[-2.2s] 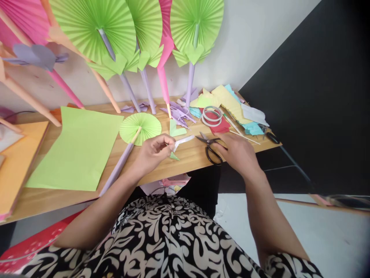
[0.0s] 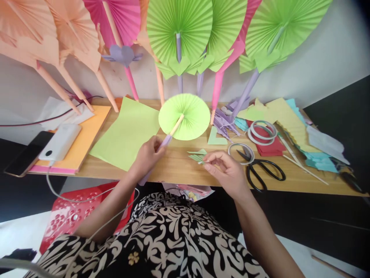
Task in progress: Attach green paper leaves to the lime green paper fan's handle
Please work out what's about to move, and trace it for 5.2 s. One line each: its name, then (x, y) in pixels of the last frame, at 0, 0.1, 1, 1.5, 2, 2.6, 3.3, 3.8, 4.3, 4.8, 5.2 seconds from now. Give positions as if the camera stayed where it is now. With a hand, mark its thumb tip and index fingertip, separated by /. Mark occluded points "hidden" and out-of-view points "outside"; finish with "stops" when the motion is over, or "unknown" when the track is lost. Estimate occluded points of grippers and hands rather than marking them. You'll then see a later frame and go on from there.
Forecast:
lime green paper fan with purple handle: (177, 126) (182, 120) (203, 116) (198, 115) (197, 114) (201, 114) (205, 104) stops
small strip of white tape: (201, 162) (199, 160) (197, 129) (198, 136) (200, 147) (198, 140) (211, 141) (203, 136) (200, 137) (198, 139) (197, 138)
left hand: (167, 146)/(162, 147) (172, 145)/(164, 143) (191, 141)/(185, 137) (189, 140)/(184, 137) (186, 138)/(185, 137) (192, 140)/(187, 137) (197, 141)/(189, 134) (198, 138)/(194, 136) (198, 137)/(195, 135) (198, 136)/(194, 135) (202, 137)/(194, 136)
right hand: (204, 163)/(207, 163) (201, 160)/(205, 161) (194, 137)/(200, 131) (198, 138)/(204, 136) (203, 144)/(206, 148) (203, 138)/(204, 130) (213, 139)/(215, 138) (204, 134)/(214, 126) (203, 135)/(210, 127) (202, 135)/(207, 131) (201, 135)/(200, 135)

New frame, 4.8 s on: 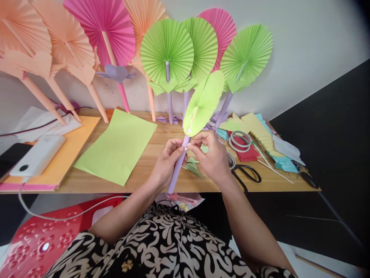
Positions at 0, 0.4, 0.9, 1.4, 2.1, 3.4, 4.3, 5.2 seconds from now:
lime green paper fan with purple handle: (193, 120) (192, 119) (193, 115) (191, 114) (191, 117) (192, 119) (215, 131) (206, 126)
small strip of white tape: (186, 148) (185, 147) (185, 141) (184, 140) (184, 141) (186, 142) (196, 148) (195, 143)
left hand: (186, 145)/(183, 145) (190, 146)/(182, 145) (189, 146)/(183, 144) (187, 146)/(181, 144) (188, 150)/(183, 144) (188, 152)/(183, 147) (190, 160)/(187, 142) (188, 161)/(184, 153)
right hand: (189, 144)/(193, 141) (188, 144)/(188, 144) (188, 143)/(187, 143) (194, 141)/(191, 142) (196, 146)/(194, 151) (189, 138)/(195, 129) (193, 153)/(191, 151) (188, 146)/(182, 147)

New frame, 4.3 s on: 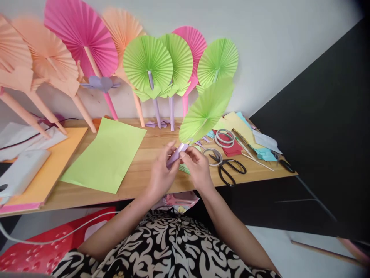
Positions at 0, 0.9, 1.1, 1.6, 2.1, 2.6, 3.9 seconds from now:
lime green paper fan with purple handle: (198, 130) (188, 125) (169, 119) (152, 122) (148, 107) (142, 79) (138, 83)
left hand: (178, 159)/(174, 142) (177, 160)/(173, 153) (170, 154)/(167, 151) (159, 149)/(157, 153) (157, 146)/(155, 144) (153, 120)/(147, 118) (151, 122)/(149, 122)
right hand: (180, 151)/(179, 150) (175, 146)/(170, 148) (173, 153)/(165, 154) (169, 166)/(167, 174) (157, 174)/(155, 171) (185, 160)/(181, 159) (191, 166)/(187, 166)

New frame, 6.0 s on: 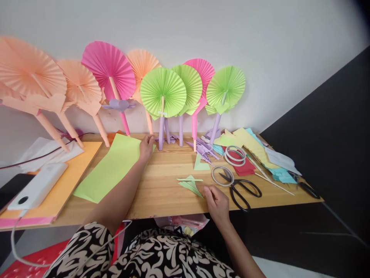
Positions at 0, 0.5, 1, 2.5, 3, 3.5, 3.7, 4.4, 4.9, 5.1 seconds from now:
lime green paper fan with purple handle: (162, 105) (162, 105) (162, 105) (162, 105) (162, 105) (162, 105) (162, 105) (163, 106) (168, 95) (163, 89)
right hand: (205, 187)/(204, 197) (206, 186)/(206, 199) (233, 155)/(229, 150) (214, 183)/(208, 183) (213, 182)/(208, 181) (212, 181)/(209, 184) (212, 181)/(209, 185) (212, 181)/(208, 183) (211, 182)/(207, 183) (210, 183)/(206, 184)

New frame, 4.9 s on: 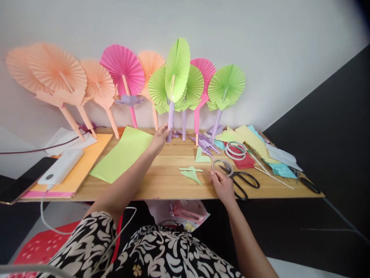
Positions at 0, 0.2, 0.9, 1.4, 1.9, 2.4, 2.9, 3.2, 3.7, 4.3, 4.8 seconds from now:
lime green paper fan with purple handle: (173, 89) (168, 82) (176, 133) (169, 143) (164, 139) (165, 140) (169, 139) (171, 140) (171, 140) stops
small strip of white tape: hidden hidden (175, 151) (165, 160) (166, 156) (169, 158) hidden hidden hidden (173, 161) (173, 161)
left hand: (171, 127)/(173, 126) (172, 127)/(176, 124) (173, 172)/(175, 174) (169, 164)/(173, 164) (169, 159)/(174, 158) (168, 161)/(174, 164) (173, 164)/(175, 156) (175, 164)/(177, 157) (175, 165)/(175, 156) (174, 165)/(178, 160) (172, 164)/(176, 171)
right hand: (211, 171)/(207, 173) (209, 172)/(206, 174) (174, 162)/(173, 164) (166, 172)/(165, 176) (182, 163)/(178, 164) (171, 164)/(172, 165) (176, 163)/(175, 166) (178, 164)/(176, 167) (178, 164)/(176, 167) (181, 163)/(177, 167) (177, 165)/(173, 162)

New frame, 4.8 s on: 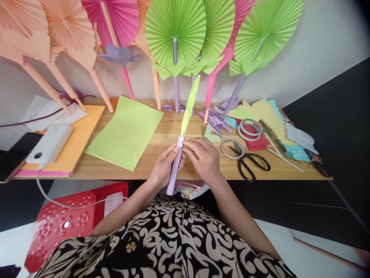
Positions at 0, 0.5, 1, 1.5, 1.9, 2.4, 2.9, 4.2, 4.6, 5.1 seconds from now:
left hand: (180, 146)/(184, 154) (182, 148)/(186, 157) (183, 148)/(186, 157) (184, 149)/(189, 145) (184, 149)/(188, 143) (184, 150)/(188, 146) (183, 150)/(189, 149) (180, 149)/(181, 139) stops
right hand: (185, 148)/(181, 144) (188, 146)/(182, 147) (187, 147)/(182, 147) (187, 149)/(184, 148) (189, 146)/(187, 149) (182, 150)/(187, 150) (181, 145)/(187, 150) (186, 149)/(184, 151) stops

